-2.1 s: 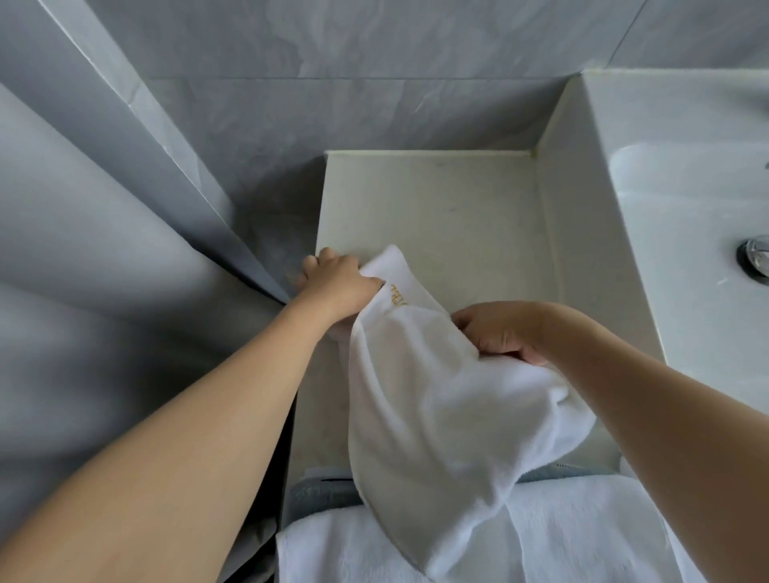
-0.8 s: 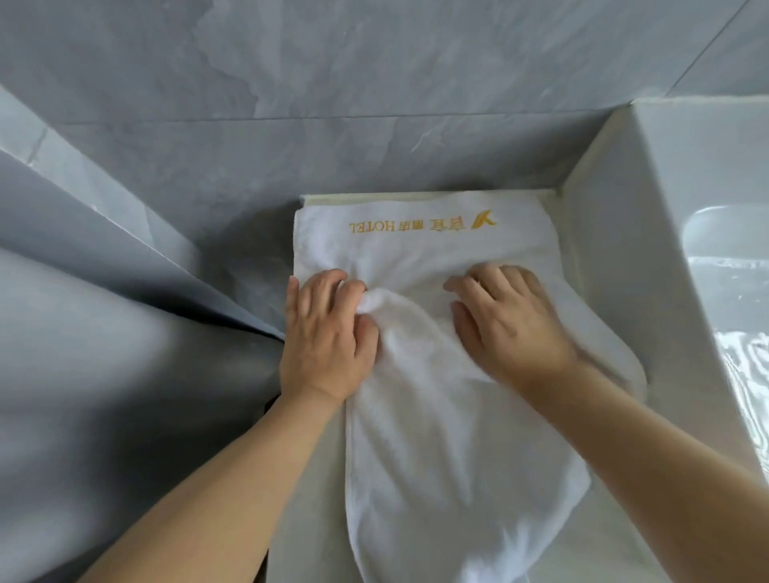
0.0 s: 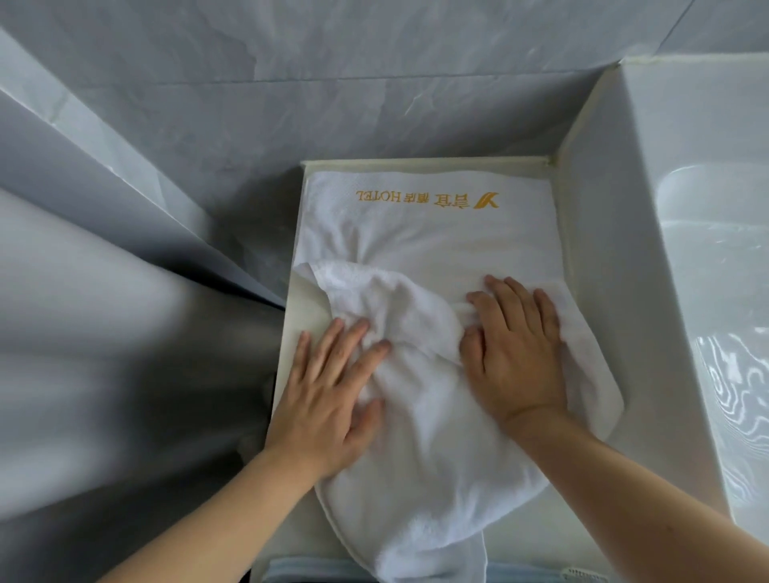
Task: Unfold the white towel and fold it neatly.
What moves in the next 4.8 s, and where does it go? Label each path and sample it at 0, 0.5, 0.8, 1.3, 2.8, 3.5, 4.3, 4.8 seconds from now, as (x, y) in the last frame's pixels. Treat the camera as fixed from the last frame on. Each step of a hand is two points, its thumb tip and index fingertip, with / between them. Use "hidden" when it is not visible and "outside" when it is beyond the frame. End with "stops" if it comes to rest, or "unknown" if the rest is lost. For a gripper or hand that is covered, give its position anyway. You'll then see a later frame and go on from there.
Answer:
white towel with gold hotel logo: (433, 355) (433, 363) (431, 364) (435, 367) outside (433, 548) (429, 377) (443, 354)
left hand: (381, 398)/(388, 340) (365, 379)/(367, 329) (364, 379)/(364, 329) (364, 372)/(355, 322) outside (350, 415)/(350, 386) (398, 227)/(387, 186) (409, 211)/(392, 169)
right hand: (476, 328)/(477, 300) (481, 326)/(479, 300) (480, 324)/(479, 300) (538, 437)/(582, 374) outside (518, 451)/(521, 437) (472, 279)/(488, 236) (478, 208)/(487, 171)

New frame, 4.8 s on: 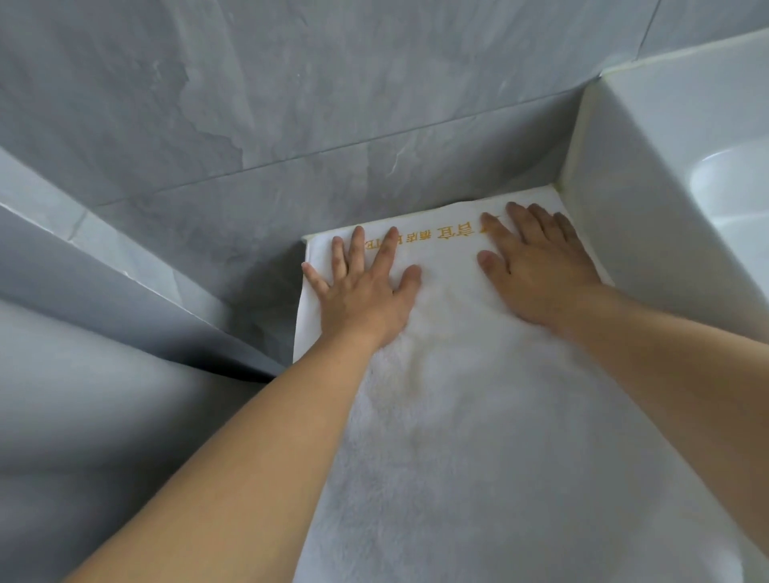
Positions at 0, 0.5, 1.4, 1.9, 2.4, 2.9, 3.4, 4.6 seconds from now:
white towel with gold hotel logo: (481, 421) (489, 413) (493, 401) (480, 404) (487, 414) (468, 454) (472, 470) (488, 516)
left hand: (413, 264)/(390, 227) (412, 264)/(389, 227) (426, 261)/(403, 224) (365, 263)/(330, 234) (401, 322)/(373, 272) (402, 321)/(367, 269) (394, 323)/(357, 276) (416, 389)/(392, 322)
right hand: (485, 249)/(488, 210) (484, 249)/(486, 206) (484, 249)/(485, 206) (484, 249)/(484, 208) (484, 248)/(488, 208) (498, 348)/(499, 292) (496, 345)/(494, 289) (549, 431)/(554, 360)

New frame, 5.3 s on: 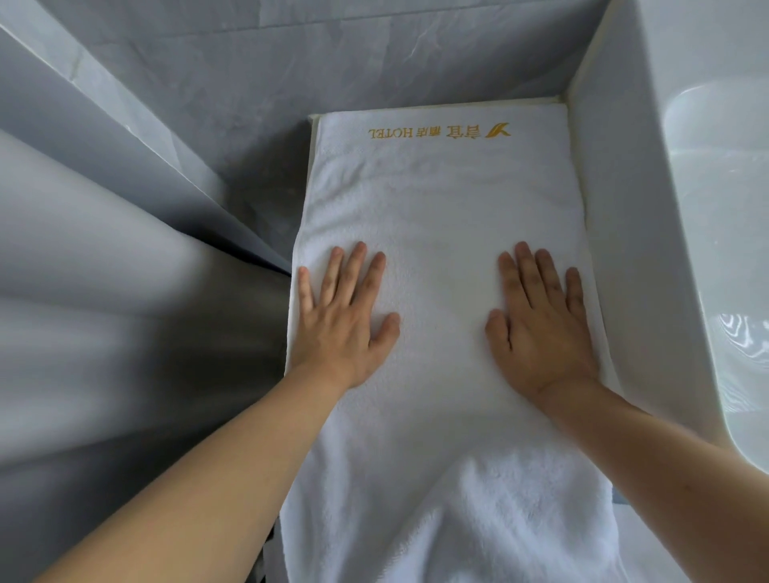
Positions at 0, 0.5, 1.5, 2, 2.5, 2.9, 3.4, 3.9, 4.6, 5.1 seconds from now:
white towel with gold hotel logo: (445, 379) (449, 373) (450, 399) (443, 409) (432, 415) (451, 424) (450, 539) (448, 527) (454, 548) (443, 521)
left hand: (391, 311)/(373, 254) (404, 343)/(391, 282) (396, 374)/(382, 312) (396, 374)/(384, 311) (393, 365)/(379, 306) (394, 366)/(377, 310) outside outside outside/(407, 549) outside/(353, 539)
right hand: (499, 309)/(512, 254) (497, 307)/(509, 251) (499, 299)/(509, 243) (459, 341)/(468, 282) (457, 384)/(465, 321) (513, 461)/(519, 393) outside outside outside outside/(601, 527)

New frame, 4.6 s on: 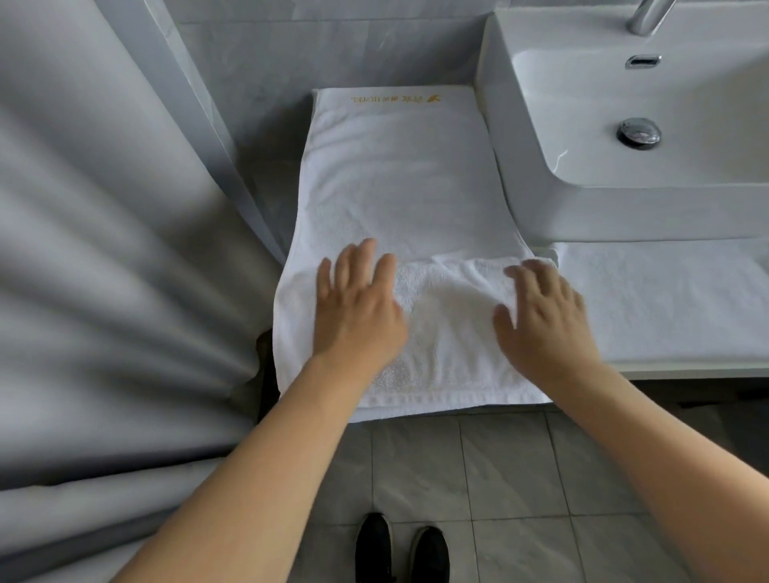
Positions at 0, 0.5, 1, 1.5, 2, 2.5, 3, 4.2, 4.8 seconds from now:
white towel with gold hotel logo: (415, 246) (408, 248) (396, 232) (402, 182) (396, 158) (399, 180) (405, 178) (373, 147) (401, 192)
left hand: (384, 299)/(387, 257) (370, 332)/(350, 275) (350, 321)/(356, 335) (309, 169)/(305, 183) (311, 73)/(309, 95) (326, 86)/(315, 89) (329, 92)/(309, 94) (296, 59)/(289, 62) (336, 95)/(327, 98)
right hand: (503, 304)/(510, 266) (499, 302)/(504, 261) (419, 391)/(420, 328) (504, 162)/(490, 163) (475, 61)/(473, 83) (461, 77)/(467, 92) (463, 89)/(471, 84) (447, 64)/(454, 45) (430, 100)/(434, 92)

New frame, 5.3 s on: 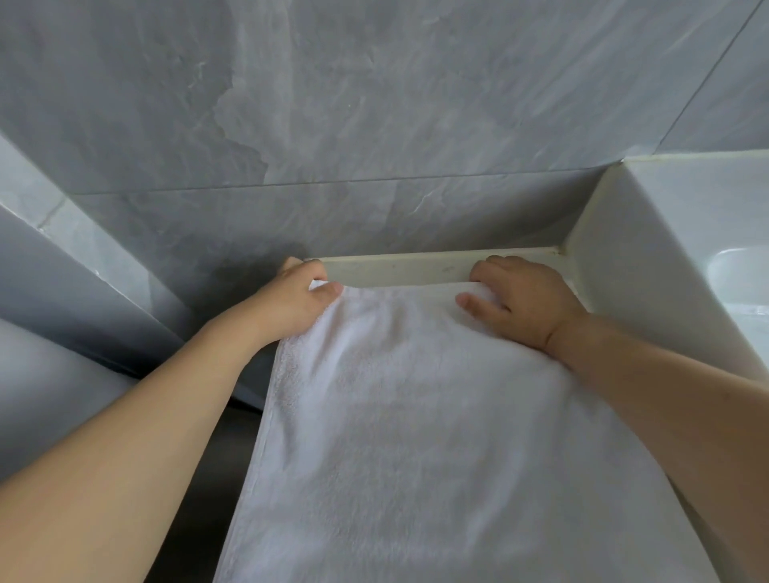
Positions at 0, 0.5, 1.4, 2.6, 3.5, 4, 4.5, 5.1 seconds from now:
white towel with gold hotel logo: (451, 439) (454, 421) (464, 418) (457, 420) (458, 434) (466, 433) (466, 434) (464, 427)
left hand: (337, 279)/(329, 290) (348, 279)/(352, 257) (429, 333)/(419, 296) (311, 510)/(337, 493) (323, 307)/(311, 345) (327, 289)/(302, 273) (367, 280)/(361, 277) (365, 272)/(357, 272)
right hand: (460, 294)/(478, 287) (452, 291)/(484, 295) (452, 281)/(475, 280) (410, 271)/(431, 273) (412, 270)/(431, 272) (416, 265)/(436, 279) (435, 248)/(451, 267) (474, 258)/(496, 258)

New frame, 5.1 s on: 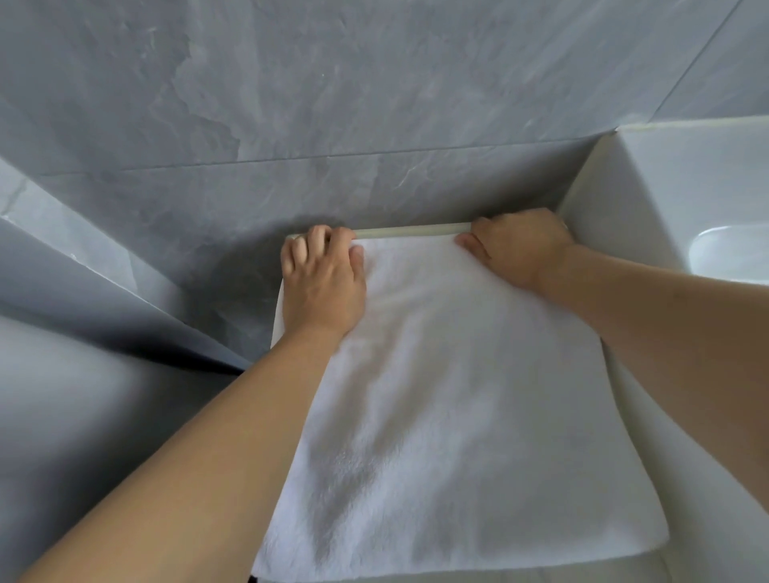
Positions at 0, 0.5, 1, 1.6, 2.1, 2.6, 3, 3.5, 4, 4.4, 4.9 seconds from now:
white towel with gold hotel logo: (451, 397) (436, 391) (429, 393) (415, 397) (416, 401) (409, 399) (415, 396) (421, 385) (426, 397) (429, 407) (445, 416)
left hand: (351, 249)/(343, 248) (351, 246)/(342, 242) (426, 253)/(441, 230) (458, 287)/(464, 243) (450, 287)/(455, 243) (448, 284)/(453, 236) (418, 289)/(420, 261) (391, 399)/(374, 333) (416, 486)/(389, 405) (347, 503)/(315, 419) (383, 525)/(344, 433)
right hand: (462, 231)/(485, 229) (485, 332)/(491, 285) (511, 344)/(523, 297) (545, 383)/(572, 381) (564, 412)/(560, 424) (549, 383)/(546, 315) (463, 331)/(468, 280) (482, 347)/(489, 295) (481, 455)/(482, 384) (529, 475)/(533, 398) (527, 526)/(477, 450)

